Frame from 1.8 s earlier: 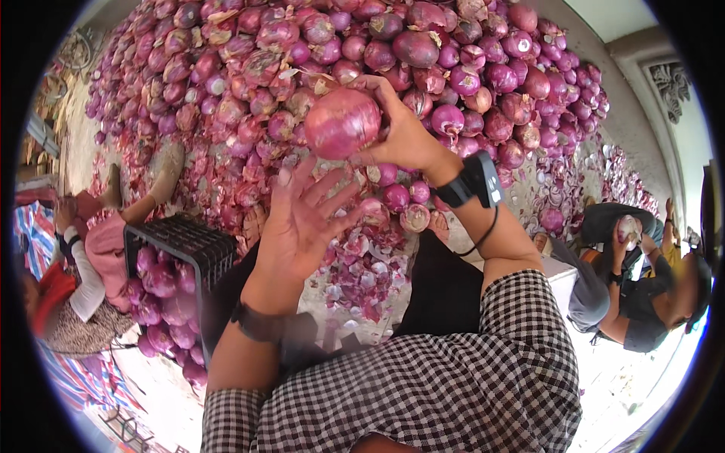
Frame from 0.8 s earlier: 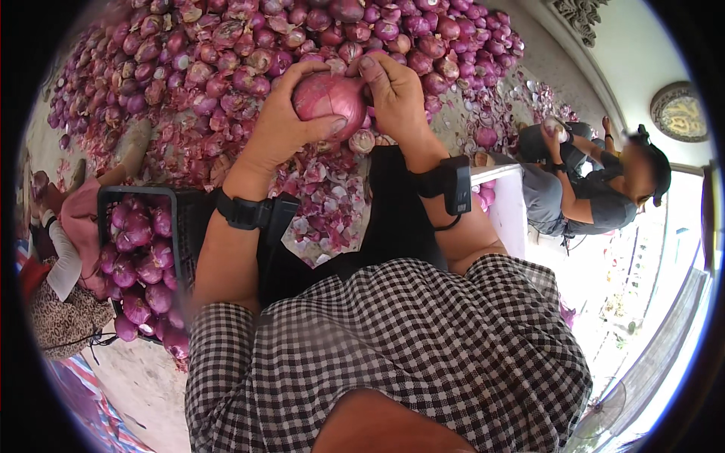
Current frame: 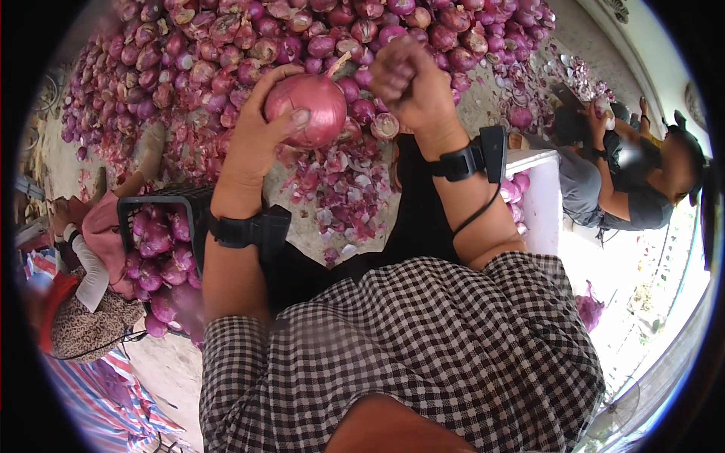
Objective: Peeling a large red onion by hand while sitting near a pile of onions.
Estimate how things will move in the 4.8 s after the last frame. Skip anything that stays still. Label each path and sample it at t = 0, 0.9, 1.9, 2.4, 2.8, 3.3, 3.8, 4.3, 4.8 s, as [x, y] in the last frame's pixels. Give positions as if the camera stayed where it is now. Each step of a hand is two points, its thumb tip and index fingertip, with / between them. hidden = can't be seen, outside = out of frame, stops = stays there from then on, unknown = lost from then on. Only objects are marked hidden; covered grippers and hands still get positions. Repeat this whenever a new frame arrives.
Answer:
large red onion: [306, 111] [332, 103] [331, 100] [330, 102] [323, 97] [323, 108] [324, 131] [326, 135] [332, 123]
left hand: [305, 113]/[297, 71] [320, 100]/[324, 78] [315, 89]/[322, 72] [309, 83]/[315, 74] [260, 77]/[269, 71] [303, 111]/[309, 77] [301, 132]/[314, 101] [289, 127]/[323, 99] [318, 115]/[312, 104]
right hand: [400, 42]/[400, 57] [320, 133]/[330, 74] [317, 127]/[330, 72] [325, 128]/[328, 62] [326, 127]/[326, 55] [330, 137]/[322, 65] [336, 158]/[314, 89] [336, 160]/[317, 86] [338, 150]/[322, 82]

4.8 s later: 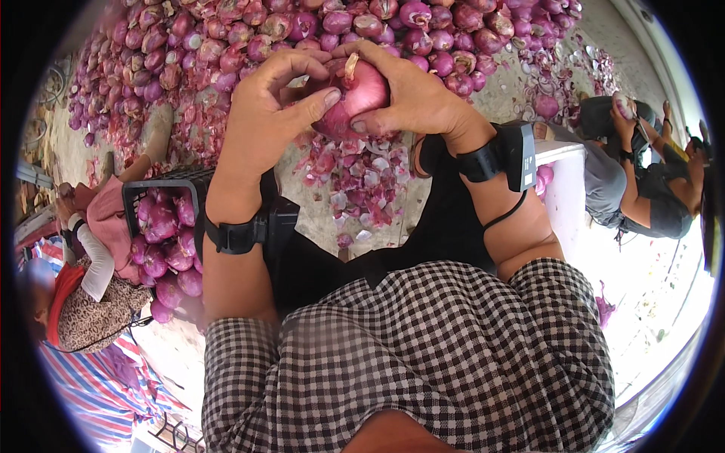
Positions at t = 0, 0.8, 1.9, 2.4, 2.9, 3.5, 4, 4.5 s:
large red onion: [350, 99] [353, 81] [350, 89] [350, 68] [352, 81] [358, 83] [332, 72] [324, 66]
left hand: [334, 89]/[326, 76] [291, 60]/[289, 64] [335, 95]/[331, 50] [338, 79]/[311, 42] [332, 92]/[324, 55] [328, 85]/[324, 59] [327, 63]/[305, 39] [341, 76]/[307, 30]
right hand: [357, 129]/[338, 53] [364, 116]/[349, 35] [373, 125]/[346, 34] [350, 112]/[354, 23] [360, 119]/[347, 43] [369, 120]/[346, 41] [356, 96]/[348, 28] [355, 81]/[342, 29]

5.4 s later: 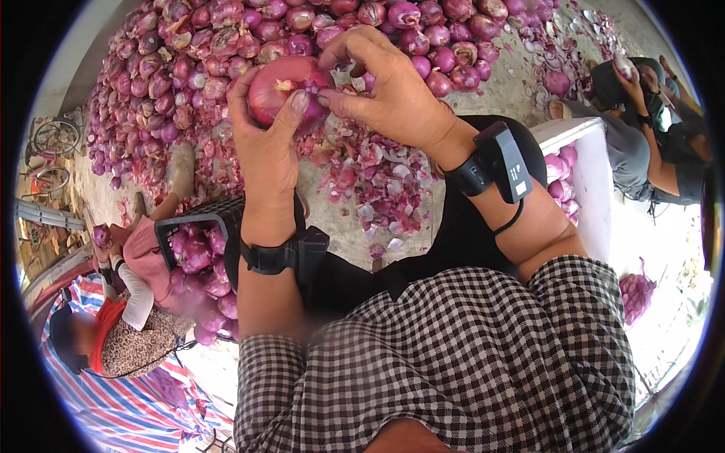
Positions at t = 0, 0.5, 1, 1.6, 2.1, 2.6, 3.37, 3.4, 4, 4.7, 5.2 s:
large red onion: [290, 95] [293, 94] [290, 93] [282, 97] [270, 95] [276, 93] [263, 93] [263, 93] [270, 94] [271, 102] [288, 98]
left hand: [303, 96]/[258, 69] [314, 93]/[261, 69] [289, 92]/[252, 74] [253, 93]/[253, 74] [259, 94]/[237, 71] [291, 97]/[238, 69] [280, 96]/[221, 79] [282, 96]/[221, 79] [238, 96]/[244, 70] [229, 97]/[252, 74] [257, 90]/[271, 74]
right hand: [335, 89]/[329, 60] [334, 88]/[337, 75] [343, 82]/[350, 72] [360, 105]/[358, 87] [315, 107]/[311, 91] [319, 98]/[313, 80] [308, 81]/[307, 88] [308, 81]/[308, 89] [328, 91]/[338, 88] [323, 106]/[312, 60] [327, 104]/[317, 61]

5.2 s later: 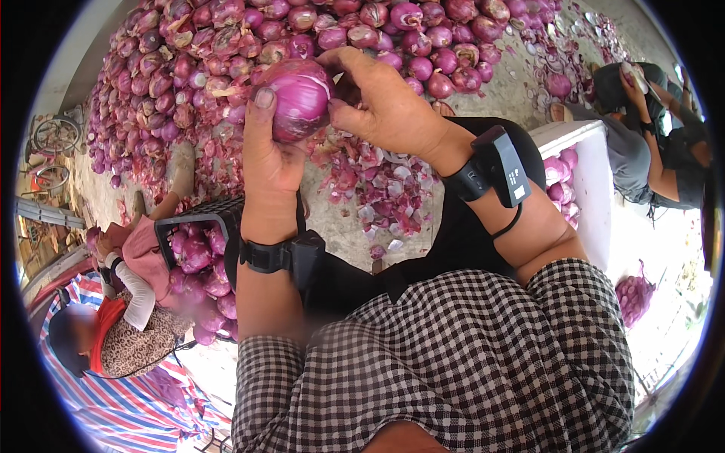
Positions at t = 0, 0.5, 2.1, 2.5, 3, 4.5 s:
large red onion: [290, 100] [296, 102] [300, 109] [286, 110] [292, 108] [282, 112]
left hand: [259, 92]/[273, 75] [269, 92]/[277, 76] [277, 114]/[264, 84] [240, 120]/[256, 83] [263, 104]/[264, 71] [230, 101]/[278, 77]
right hand: [330, 106]/[321, 63] [342, 96]/[329, 58] [374, 70]/[367, 44] [390, 127]/[369, 114] [335, 108]/[321, 74] [339, 97]/[310, 74]

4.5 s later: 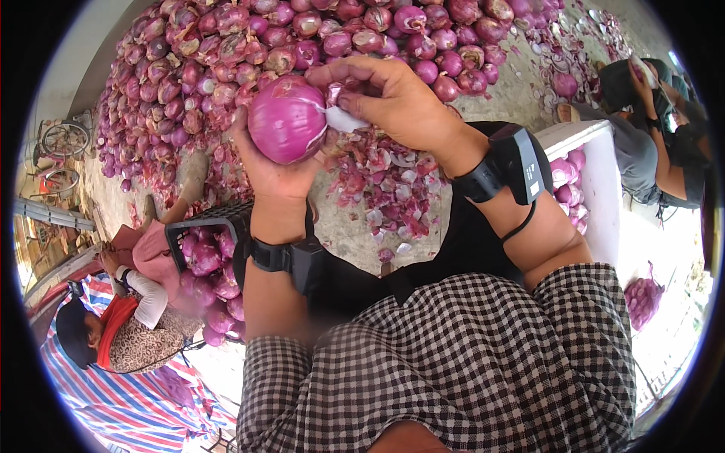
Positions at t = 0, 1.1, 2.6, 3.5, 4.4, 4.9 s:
large red onion: [287, 119] [300, 125] [301, 127] [278, 124] [289, 134] [290, 128]
left hand: [236, 109]/[282, 85] [269, 116]/[282, 78] [265, 106]/[290, 81] [223, 118]/[262, 82] [236, 115]/[275, 88] [226, 107]/[281, 82]
right hand: [341, 104]/[312, 82] [337, 120]/[330, 92] [337, 119]/[330, 85] [353, 100]/[360, 85] [349, 107]/[335, 90] [357, 104]/[342, 78]

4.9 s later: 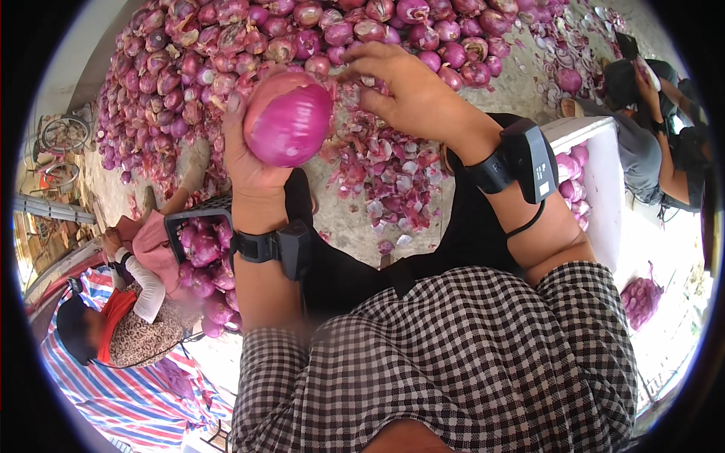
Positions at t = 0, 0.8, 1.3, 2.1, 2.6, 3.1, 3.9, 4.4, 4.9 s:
large red onion: [288, 118] [303, 98] [312, 108] [318, 108] [307, 103] [309, 101] [289, 99] [261, 95] [308, 92]
left hand: [222, 97]/[278, 71] [345, 135]/[273, 60] [341, 136]/[297, 71] [340, 136]/[309, 71] [330, 126]/[297, 68] [332, 121]/[295, 64] [274, 129]/[256, 72] [219, 122]/[243, 71] [343, 124]/[268, 60]
right hand: [356, 94]/[341, 67] [322, 112]/[332, 63] [339, 103]/[331, 73] [343, 90]/[336, 81] [325, 88]/[334, 85] [330, 79]/[337, 78] [357, 63]/[357, 57] [369, 124]/[360, 119] [331, 103]/[320, 42]

